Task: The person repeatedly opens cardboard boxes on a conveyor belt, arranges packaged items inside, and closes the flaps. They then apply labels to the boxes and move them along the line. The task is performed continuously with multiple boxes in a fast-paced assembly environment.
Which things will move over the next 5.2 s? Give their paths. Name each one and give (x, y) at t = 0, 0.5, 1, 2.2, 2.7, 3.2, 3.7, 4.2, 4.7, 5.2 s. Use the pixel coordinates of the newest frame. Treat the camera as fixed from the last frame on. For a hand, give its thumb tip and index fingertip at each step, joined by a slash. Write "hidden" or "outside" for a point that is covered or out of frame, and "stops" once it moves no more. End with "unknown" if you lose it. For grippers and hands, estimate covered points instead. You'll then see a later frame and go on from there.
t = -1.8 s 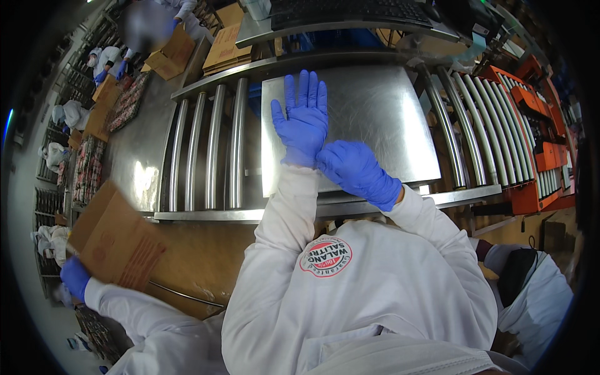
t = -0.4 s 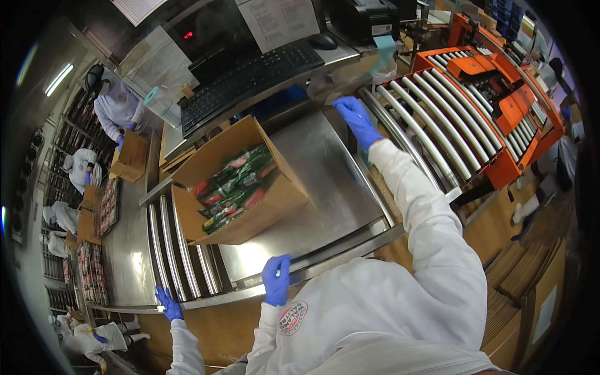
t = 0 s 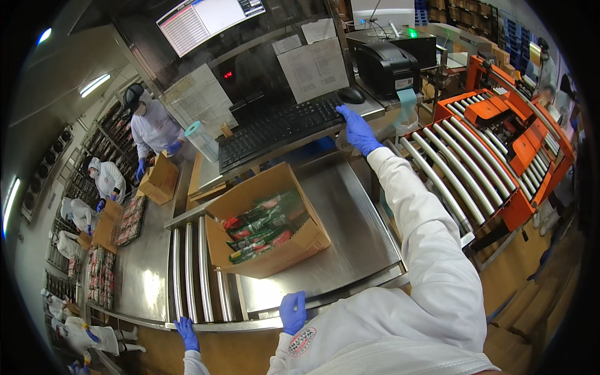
cardboard box of green and red packets: (266, 223) (266, 223) (266, 223) (266, 223) (275, 226) (347, 221) (431, 173) (455, 159) stops
left hand: (302, 296)/(303, 294) (297, 298)/(298, 296) (296, 298)/(297, 297) (301, 296)/(301, 294) (220, 277)/(210, 268) (287, 256)/(299, 246) (373, 215)/(372, 205) (385, 138)/(385, 135) (407, 121)/(398, 111) (407, 121)/(378, 98)
right hand: (348, 128)/(340, 109) (338, 133)/(327, 113) (343, 137)/(330, 114) (346, 130)/(332, 104) (298, 212)/(298, 211) (398, 204)/(401, 204) (435, 123)/(425, 120) (409, 65)/(412, 67) (398, 75)/(411, 70) (399, 78)/(395, 45)

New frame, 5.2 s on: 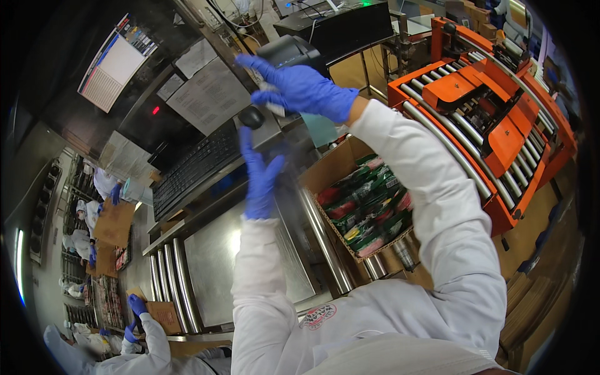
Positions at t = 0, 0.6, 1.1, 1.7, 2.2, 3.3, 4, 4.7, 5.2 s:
cardboard box of green and red packets: (361, 202) (361, 202) (384, 195) (393, 195) (379, 196) (374, 206) (397, 185) (417, 170) (467, 121)
white printed label: (273, 99) (325, 226) (416, 251) hidden hidden hidden hidden hidden hidden
left hand: (291, 155)/(259, 128) (339, 265)/(231, 177) (377, 249)/(375, 226) (358, 233)/(361, 221) (387, 192)/(395, 165) (386, 179)/(372, 152) (370, 211)/(350, 187) (391, 204)/(372, 183) (455, 128)/(439, 114)
right hand: (266, 102)/(254, 56) (342, 250)/(321, 206) (425, 254)/(432, 243) (456, 165)/(458, 153) (386, 164)/(402, 170) (366, 181)/(365, 150) (358, 169)/(357, 149) (398, 168)/(394, 149) (456, 109)/(448, 97)

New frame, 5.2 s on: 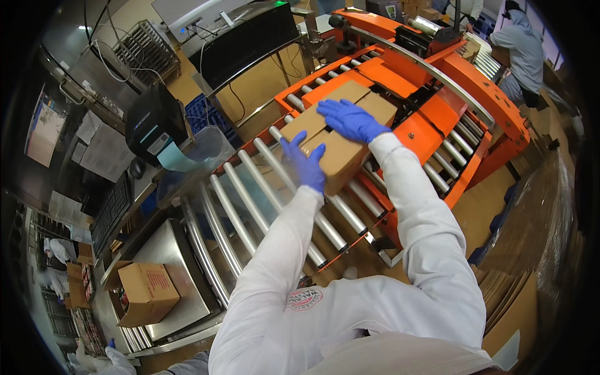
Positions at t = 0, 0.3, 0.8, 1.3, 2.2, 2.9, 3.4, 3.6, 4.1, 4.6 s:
cardboard box of green and red packets: (337, 134) (366, 111) (380, 101) hidden hidden hidden hidden hidden hidden hidden
cardboard box of green and red packets: (142, 292) (142, 292) (142, 292) (142, 292) (140, 296) (146, 295) (158, 288) (158, 283) (163, 286) (196, 257)
left hand: (321, 145)/(300, 133) (342, 136)/(328, 116) (238, 296)/(234, 286) (236, 303)/(227, 294) (134, 316)/(118, 302) (122, 291)/(107, 291) (128, 290)/(123, 285) (126, 287)/(122, 284) (140, 296)/(132, 290) (189, 260)/(167, 245)
right hand: (327, 120)/(320, 107) (341, 118)/(340, 98) (384, 87)/(379, 71) (173, 195)/(156, 188) (136, 278)/(113, 268) (137, 303)/(131, 282) (188, 136)/(193, 128) (205, 125)/(207, 125) (215, 131)/(225, 125) (160, 106)/(150, 86)

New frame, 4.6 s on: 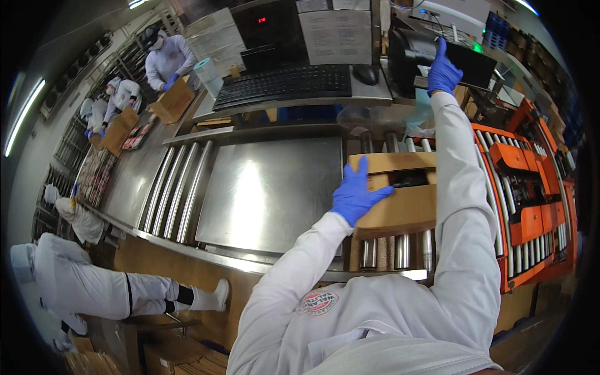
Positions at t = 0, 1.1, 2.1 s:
cardboard box of green and red packets: (396, 194) (422, 196) (414, 186)
white printed label: hidden (460, 200) (425, 231)
left hand: (390, 192)/(360, 160) (427, 190)/(374, 119) (427, 185)/(416, 155)
right hand: (435, 58)/(445, 41) (458, 212)/(454, 211) (429, 163)/(439, 170)

